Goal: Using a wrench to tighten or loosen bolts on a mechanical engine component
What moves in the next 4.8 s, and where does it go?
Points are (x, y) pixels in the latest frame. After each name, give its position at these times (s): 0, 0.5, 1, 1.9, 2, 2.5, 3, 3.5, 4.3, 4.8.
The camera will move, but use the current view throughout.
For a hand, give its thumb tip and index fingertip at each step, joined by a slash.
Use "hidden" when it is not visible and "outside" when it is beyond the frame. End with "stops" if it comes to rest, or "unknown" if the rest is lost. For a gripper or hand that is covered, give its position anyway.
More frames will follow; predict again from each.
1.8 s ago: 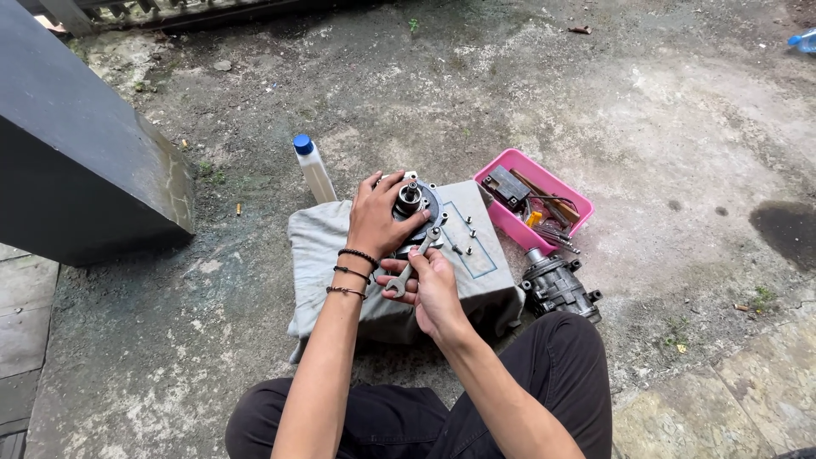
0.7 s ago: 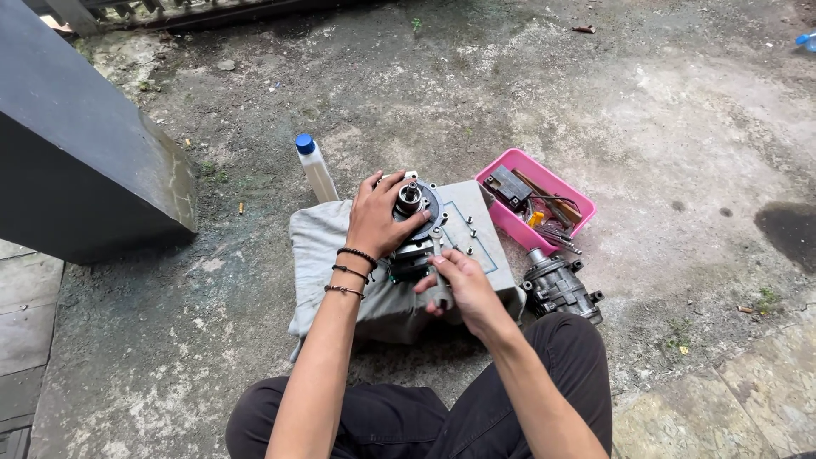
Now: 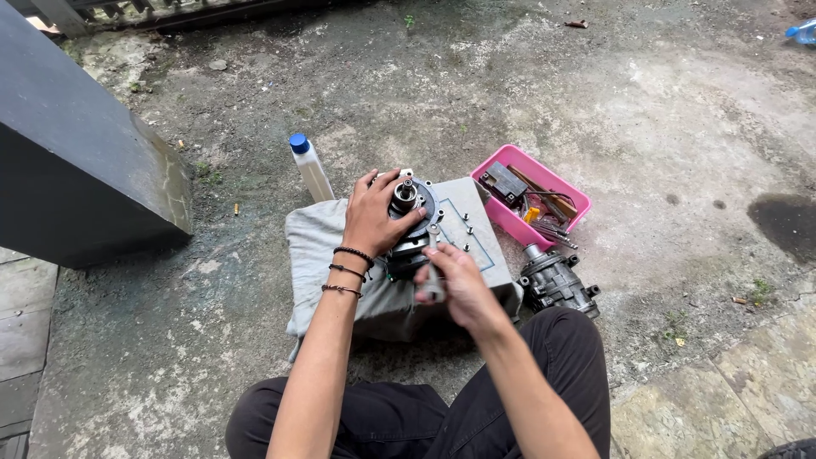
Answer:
silver open-end wrench: (433, 264) (476, 257) (433, 265) (494, 242) (462, 251) (429, 267) (433, 271) (458, 254) (439, 263) (460, 258)
left hand: (424, 212)/(410, 177) (415, 201)/(409, 178) (393, 214)/(409, 177) (398, 213)/(410, 177) stops
right hand: (431, 247)/(428, 248) (477, 251)/(469, 248) (435, 256)/(430, 252) (492, 222)/(476, 216) (473, 252)/(464, 242) (429, 269)/(429, 259) (434, 271)/(430, 262) (458, 250)/(452, 244) (443, 266)/(442, 257) (455, 249)/(448, 249)

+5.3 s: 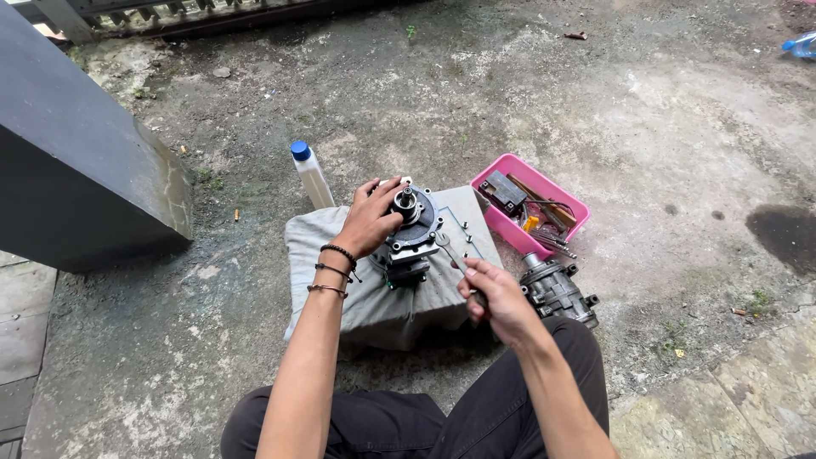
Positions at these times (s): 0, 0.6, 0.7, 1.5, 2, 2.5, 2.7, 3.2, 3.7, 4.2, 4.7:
silver open-end wrench: (460, 266) (428, 271) (431, 271) (447, 269) (434, 270) (476, 258) (451, 269) (429, 270) (476, 260) (449, 271) (427, 276)
right hand: (470, 268)/(461, 259) (428, 267)/(427, 259) (429, 265)/(427, 258) (448, 267)/(443, 260) (432, 262)/(428, 256) (485, 260)/(475, 248) (458, 274)/(453, 263) (427, 269)/(418, 265) (484, 261)/(475, 248) (456, 278)/(449, 263) (432, 279)/(427, 268)

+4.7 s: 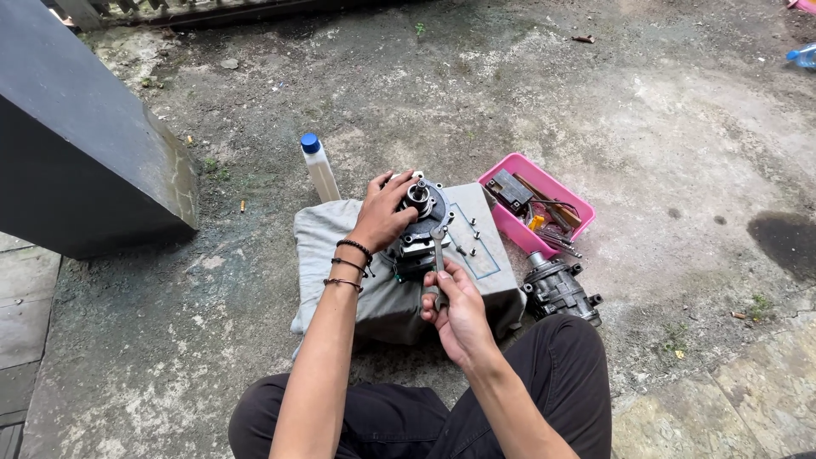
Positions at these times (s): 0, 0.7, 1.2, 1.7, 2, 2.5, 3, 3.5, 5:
silver open-end wrench: (439, 269) (429, 260) (478, 259) (454, 271) (435, 266) (438, 263) (495, 231) (457, 265) (446, 269)
right hand: (443, 272)/(438, 261) (429, 261)/(421, 250) (492, 254)/(483, 257) (456, 276)/(450, 270) (435, 266)/(432, 261) (436, 262)/(434, 259) (507, 231)/(493, 225) (460, 274)/(455, 267) (446, 273)/(443, 268)

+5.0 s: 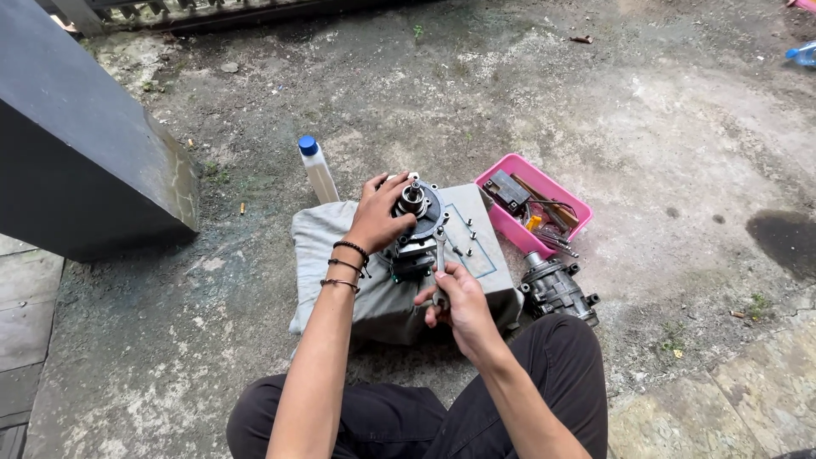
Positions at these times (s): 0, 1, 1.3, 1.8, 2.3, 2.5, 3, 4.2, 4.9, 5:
silver open-end wrench: (440, 269) (486, 251) (449, 263) (435, 265) (494, 269) (469, 268) (457, 270) stops
left hand: (413, 220)/(414, 181) (414, 221)/(414, 181) (414, 222)/(415, 180) (414, 223)/(415, 180) (416, 223)/(416, 180) (416, 223)/(414, 174) (398, 272)/(368, 235) (412, 275)/(373, 236) stops
right hand: (440, 273)/(437, 268) (497, 253)/(486, 247) (458, 272)/(451, 262) (437, 271)/(434, 262) (496, 277)/(492, 277) (468, 279)/(468, 276) (459, 277)/(460, 273) (481, 210)/(480, 205) (485, 250)/(481, 243) (485, 250)/(486, 244)

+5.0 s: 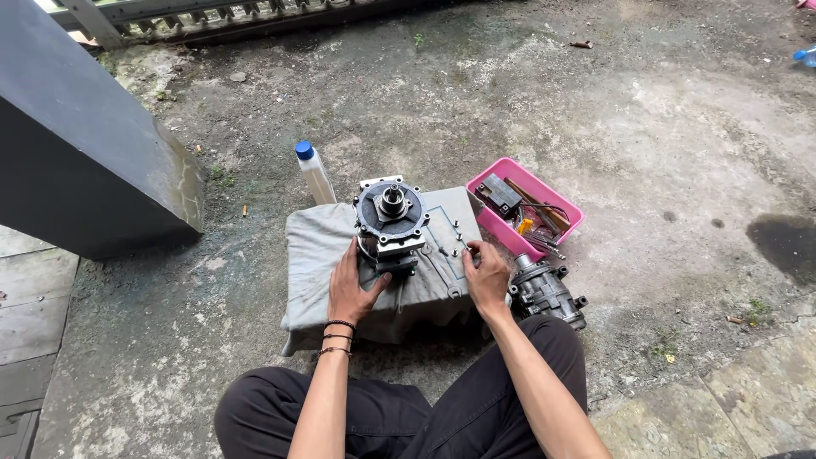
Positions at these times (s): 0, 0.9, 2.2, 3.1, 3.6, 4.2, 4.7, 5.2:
compressor with round dark cover and shaft: (390, 223) (390, 223) (390, 224) (392, 218) (372, 220) stops
left hand: (392, 275)/(356, 237) (389, 274)/(356, 237) (382, 265)/(335, 199) (412, 217)/(393, 181) (380, 198)/(341, 188) (369, 205)/(343, 207) (346, 200)/(342, 205) (353, 198)/(366, 171)
right hand: (465, 252)/(466, 246) (443, 250)/(445, 250) (436, 279)/(435, 269) (355, 258)/(421, 231) (371, 253)/(395, 201) (407, 246)/(397, 202) (402, 237)/(394, 186) (432, 280)/(443, 268)

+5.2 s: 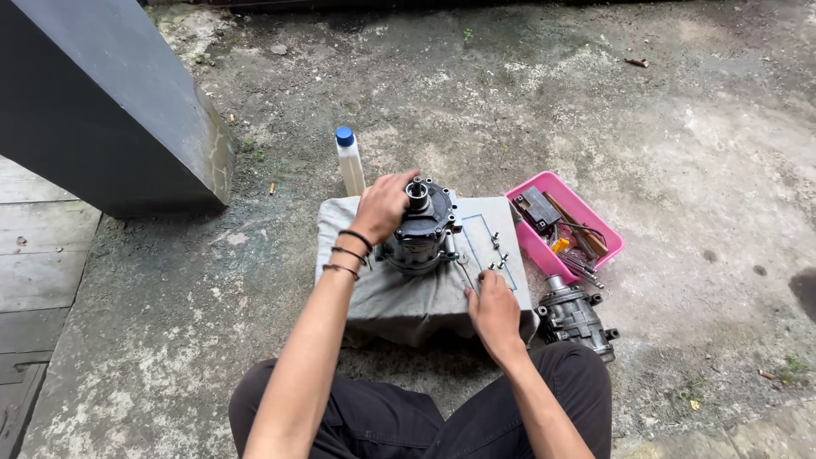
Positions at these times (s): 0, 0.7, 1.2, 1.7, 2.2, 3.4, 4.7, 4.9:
silver open-end wrench: (469, 279) (487, 261) (458, 258) (470, 250) (463, 249) (463, 253) (453, 263) (465, 251)
left hand: (403, 195)/(418, 169) (426, 204)/(422, 181) (436, 206)/(423, 179) (439, 203)/(424, 181) stops
right hand: (467, 290)/(480, 279) (502, 270)/(495, 256) (464, 261)/(462, 256) (473, 249)/(469, 246) (469, 252)/(465, 246) (466, 257)/(464, 254) (461, 262)/(444, 266) (472, 250)/(465, 255)

